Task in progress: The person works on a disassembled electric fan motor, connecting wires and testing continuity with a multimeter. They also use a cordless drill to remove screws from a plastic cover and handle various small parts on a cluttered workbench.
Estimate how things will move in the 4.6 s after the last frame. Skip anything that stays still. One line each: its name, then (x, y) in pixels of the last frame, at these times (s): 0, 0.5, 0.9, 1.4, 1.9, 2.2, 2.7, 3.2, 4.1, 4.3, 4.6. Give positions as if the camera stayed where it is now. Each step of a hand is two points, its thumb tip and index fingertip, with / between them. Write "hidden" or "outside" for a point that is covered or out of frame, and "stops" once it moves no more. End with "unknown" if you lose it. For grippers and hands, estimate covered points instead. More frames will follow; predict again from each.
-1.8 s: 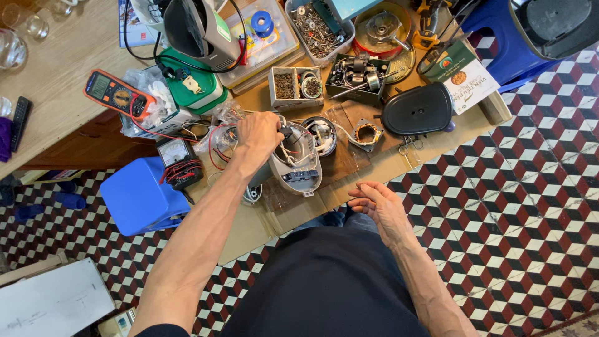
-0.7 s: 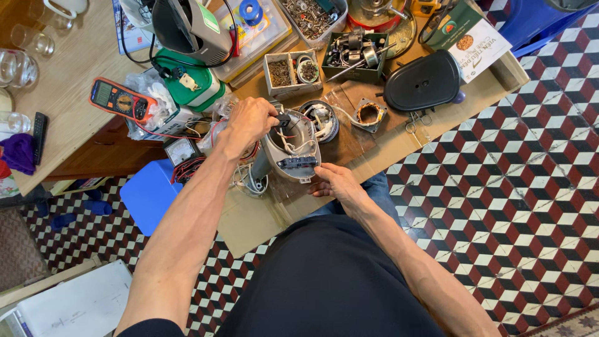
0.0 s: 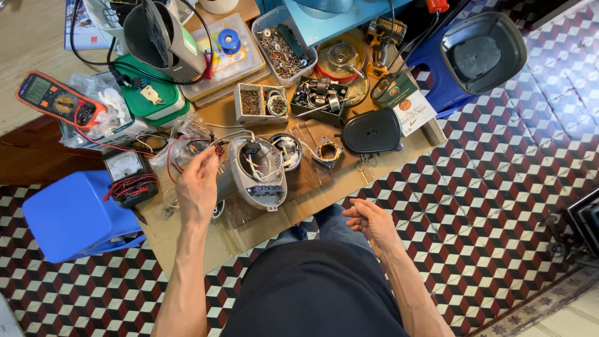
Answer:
grey fan housing with switch and wires: (258, 172) (258, 172) (264, 160) (267, 158) stops
left hand: (212, 160)/(212, 151) (237, 187)/(232, 180) (278, 185)/(256, 186) (280, 178)/(267, 186) (267, 179)/(267, 186) (265, 179)/(269, 184) (264, 181)/(269, 183) (259, 192)/(261, 186) (265, 178)/(252, 183) stops
right hand: (359, 204)/(351, 200) (347, 159)/(340, 160) (305, 167)/(299, 170) (294, 170)/(289, 173) (280, 171)/(277, 179) (278, 173)/(278, 179) (280, 169)/(281, 177) (302, 174)/(294, 180) (456, 89)/(454, 84) (444, 74)/(440, 71) (436, 58)/(432, 56)

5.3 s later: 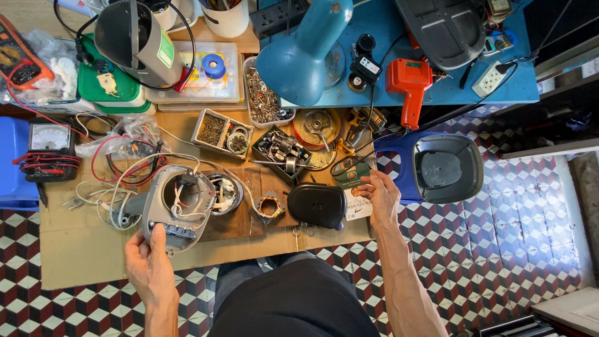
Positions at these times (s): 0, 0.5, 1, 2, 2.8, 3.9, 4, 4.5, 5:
grey fan housing with switch and wires: (176, 207) (175, 211) (188, 200) stops
left hand: (157, 229)/(150, 227) (156, 233)/(146, 229) (255, 204)/(256, 195) (396, 198)/(406, 212) outside unknown
right hand: (373, 175)/(370, 171) (397, 170)/(394, 168) (371, 216)/(371, 209) (370, 290)/(382, 273) outside unknown

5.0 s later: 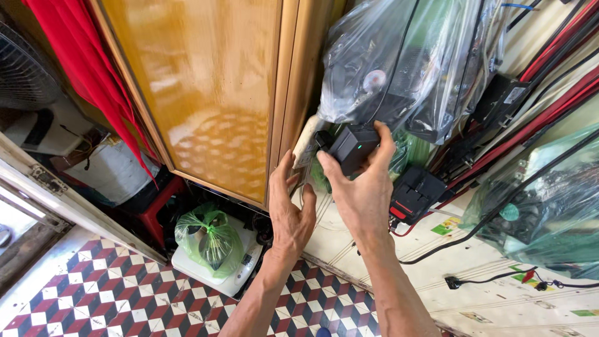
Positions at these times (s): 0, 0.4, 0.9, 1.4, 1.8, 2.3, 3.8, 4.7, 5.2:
black power adapter with green light: (354, 148) (371, 161) (412, 224) (410, 289) (410, 289) (410, 289) hidden hidden hidden
black and red drill battery pack: (415, 195) (415, 195) (415, 195) (415, 195) (427, 302) outside hidden hidden hidden
left hand: (308, 181)/(286, 148) (323, 164)/(306, 127) (323, 180)/(305, 156) (339, 307)/(331, 292) (426, 328)/(391, 271) outside/(410, 325) unknown
right hand: (326, 155)/(378, 126) (338, 165)/(380, 133) (363, 214)/(404, 182) (424, 284)/(422, 278) (434, 286)/(434, 268) (469, 306)/(457, 304) outside unknown

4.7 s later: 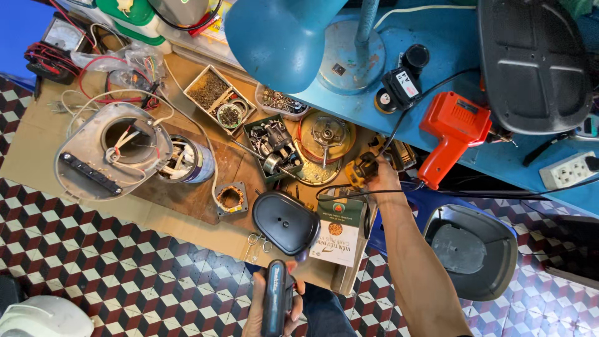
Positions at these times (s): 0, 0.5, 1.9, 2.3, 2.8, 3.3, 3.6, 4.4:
yellow and black cordless drill: (374, 163) (408, 221) outside outside outside (182, 318) (169, 302) (187, 281)
black and red drill battery pack: (275, 298) (297, 296) (162, 328) (178, 332) outside outside outside outside
left hand: (254, 276)/(290, 263) (269, 256)/(309, 242) (253, 244)/(286, 238) (260, 244)/(292, 244) (234, 265)/(257, 255) (184, 237)/(209, 241) (185, 231)/(217, 233) (107, 253)/(111, 237)
right hand: (378, 152)/(374, 151) (402, 204)/(404, 203) (249, 285)/(245, 288) (274, 293)/(261, 294) (267, 330)/(292, 309) (226, 300)/(239, 292) (212, 295)/(226, 280) (213, 278)/(219, 270)

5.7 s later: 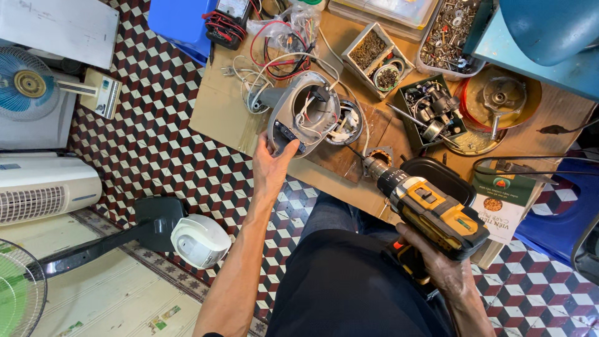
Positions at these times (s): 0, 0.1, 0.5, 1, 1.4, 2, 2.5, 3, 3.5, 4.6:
grey fan housing with switch and wires: (303, 114) (305, 114) (313, 117) (310, 112) (312, 109) (314, 105) (314, 107) (304, 100) (301, 102) (275, 135)
yellow and black cordless drill: (432, 212) (433, 210) (431, 210) (434, 211) (436, 209) (547, 252) (520, 239) (574, 277) outside (548, 140)
black and red drill battery pack: (412, 265) (411, 264) (413, 269) (417, 270) (416, 269) (459, 291) (438, 284) (452, 289) (487, 267) (517, 157)
left hand: (295, 142)/(280, 128) (291, 138)/(279, 127) (270, 132)/(286, 132) (281, 132)/(286, 131) (282, 130)/(289, 127) (283, 127)/(298, 125) (281, 129)/(294, 127) (285, 122)/(295, 117) (311, 133)/(302, 122) (295, 142)/(286, 132)
right hand: (402, 231)/(406, 226) (402, 232)/(406, 226) (402, 234)/(409, 226) (406, 230)/(412, 215) (408, 233)/(416, 222) (508, 248)/(522, 227) (481, 236)/(484, 218) (544, 273)/(545, 254) (586, 273)/(578, 257) (550, 125)/(567, 114)

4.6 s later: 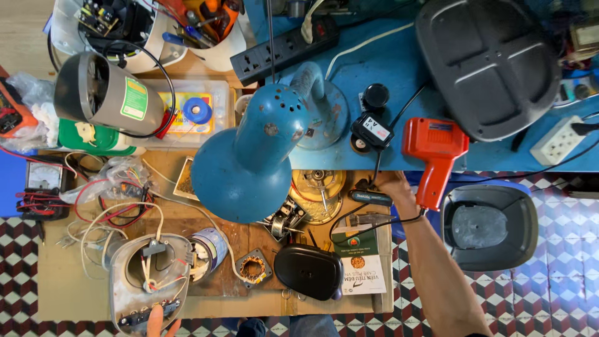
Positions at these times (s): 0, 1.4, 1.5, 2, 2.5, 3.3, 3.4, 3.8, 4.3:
grey fan housing with switch and wires: (150, 281) (128, 291) (127, 295) (122, 291) (124, 294) (142, 278) (142, 275) (147, 269) (142, 268)
yellow and black cordless drill: (379, 182) (340, 193) stops
black and red drill battery pack: (371, 198) (341, 220) stops
left hand: (163, 293)/(155, 281) (123, 332)/(131, 299) (120, 335)/(133, 300) (117, 327)/(133, 302) (108, 332)/(124, 298) (103, 334)/(127, 302) (103, 331)/(135, 303) (109, 322)/(144, 293) (104, 323)/(139, 299)
right hand: (374, 171)/(380, 159) outside/(206, 332) outside/(200, 332) outside/(184, 332) outside/(190, 316) (174, 301)/(178, 289) (174, 300)/(177, 289) (176, 295)/(179, 285) (174, 294)/(171, 286)

